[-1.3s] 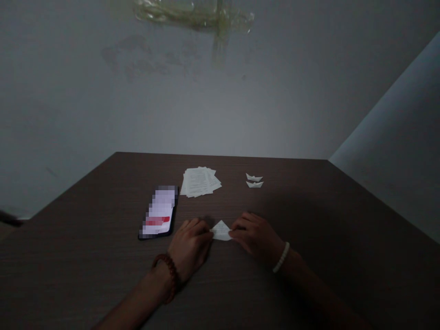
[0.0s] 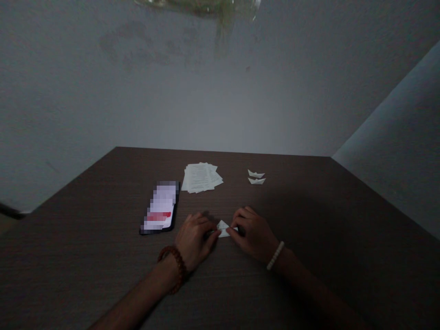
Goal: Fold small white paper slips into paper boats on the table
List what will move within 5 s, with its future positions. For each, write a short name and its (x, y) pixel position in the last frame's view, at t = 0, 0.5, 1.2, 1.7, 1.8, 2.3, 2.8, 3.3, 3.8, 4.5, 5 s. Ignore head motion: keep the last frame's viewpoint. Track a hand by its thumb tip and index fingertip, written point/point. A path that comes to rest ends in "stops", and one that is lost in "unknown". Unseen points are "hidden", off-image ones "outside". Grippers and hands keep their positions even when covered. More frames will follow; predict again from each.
left hand: (218, 231)/(217, 235) (218, 231)/(217, 235) (218, 230)/(217, 234) (218, 232)/(218, 234) (218, 231)/(218, 234) (219, 231)/(218, 233) (219, 231)/(218, 234) (219, 229)/(218, 231) (211, 249)/(226, 244) (209, 241)/(214, 233) (209, 244)/(216, 237)
right hand: (229, 229)/(233, 230) (228, 229)/(232, 229) (232, 242)/(225, 240) (234, 244)/(224, 238) (233, 244)/(224, 238) (242, 246)/(231, 241) (243, 247)/(233, 239) (241, 248)/(227, 241) (241, 248)/(226, 237) (240, 248)/(226, 237) (243, 241)/(230, 233)

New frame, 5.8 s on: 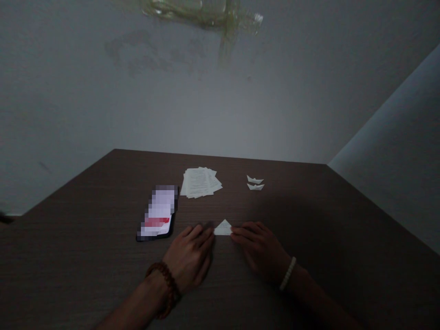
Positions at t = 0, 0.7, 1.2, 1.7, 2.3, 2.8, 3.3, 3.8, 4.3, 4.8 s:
left hand: (209, 253)/(218, 239) (209, 249)/(217, 238) (211, 247)/(217, 240) (213, 236)/(217, 229) (213, 238)/(217, 240) (213, 241)/(218, 239) (214, 241)/(217, 243) (213, 238)/(215, 241) (213, 236)/(214, 239) (199, 243)/(210, 245)
right hand: (243, 245)/(230, 239) (233, 255)/(218, 247) (254, 248)/(242, 242) (232, 235)/(232, 229) (237, 232)/(236, 235) (233, 240)/(225, 240) (232, 243)/(226, 239) (228, 248)/(218, 246) (230, 253)/(216, 249) (230, 251)/(216, 241)

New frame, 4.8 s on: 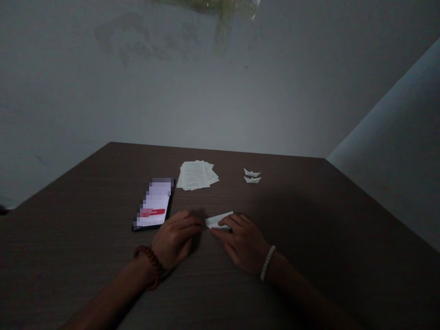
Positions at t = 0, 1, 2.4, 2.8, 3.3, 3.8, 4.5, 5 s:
left hand: (193, 233)/(205, 235) (202, 243)/(213, 239) (203, 242)/(213, 229) (203, 235)/(206, 231) (215, 241)/(212, 236) (213, 238)/(219, 232) (214, 248)/(222, 238) (218, 257)/(226, 240)
right hand: (225, 242)/(211, 232) (226, 243)/(214, 235) (223, 241)/(214, 235) (232, 236)/(223, 224) (232, 229)/(221, 227) (231, 230)/(225, 223) (232, 231)/(229, 232) (230, 229)/(229, 231)

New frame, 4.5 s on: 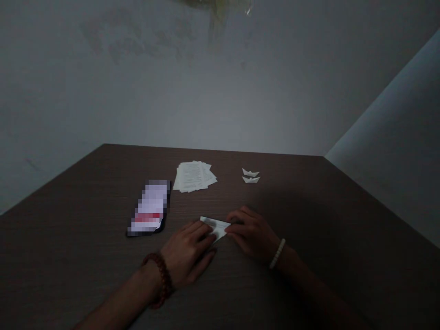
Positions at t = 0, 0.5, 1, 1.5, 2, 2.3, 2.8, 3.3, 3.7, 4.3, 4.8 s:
left hand: (213, 252)/(221, 240) (217, 261)/(225, 243) (219, 263)/(229, 238) (220, 262)/(229, 238) (220, 264)/(229, 240) (220, 264)/(230, 238) (217, 263)/(225, 241) (205, 231)/(215, 226) (206, 228)/(213, 218) (205, 230)/(214, 234) (207, 242)/(215, 235)
right hand: (232, 233)/(228, 234) (229, 230)/(228, 233) (227, 229)/(228, 231) (238, 241)/(229, 240) (238, 239)/(231, 237) (238, 241)/(231, 239) (237, 245)/(229, 243) (227, 232)/(228, 232) (227, 230)/(223, 214) (227, 230)/(221, 230) (222, 239)/(216, 235)

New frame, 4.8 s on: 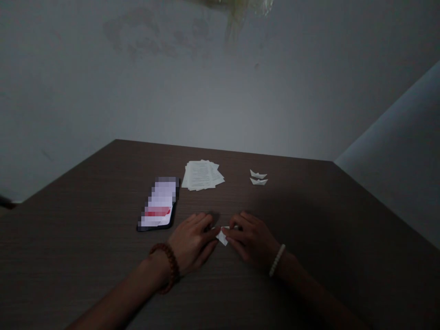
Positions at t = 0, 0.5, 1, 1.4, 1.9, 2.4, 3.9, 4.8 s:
folded white paper slip: (223, 235) (224, 233) (224, 233) (224, 234) (224, 236) (225, 231) (223, 225) (222, 227)
left hand: (215, 241)/(222, 234) (216, 235)/(213, 236) (216, 232)/(212, 230) (215, 233)/(211, 231) (215, 234)/(217, 230) (218, 232)/(222, 235) (212, 230)/(218, 231) (212, 229)/(216, 230)
right hand: (229, 238)/(223, 235) (239, 231)/(238, 235) (233, 230)/(233, 227) (230, 232)/(228, 227) (228, 234)/(230, 233) (227, 232)/(227, 234) (240, 229)/(235, 231) (238, 233)/(232, 230)

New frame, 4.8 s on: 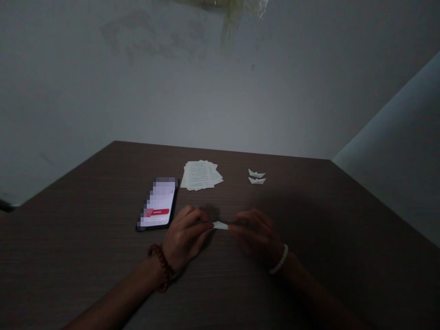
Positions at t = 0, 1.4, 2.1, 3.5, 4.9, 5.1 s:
left hand: (210, 228)/(215, 229) (208, 224)/(212, 217) (208, 231)/(213, 223) (204, 242)/(199, 252) (204, 238)/(205, 245) (205, 241)/(204, 246)
right hand: (236, 231)/(231, 229) (232, 247)/(230, 247) (229, 248)/(216, 241) (227, 250)/(213, 234) stops

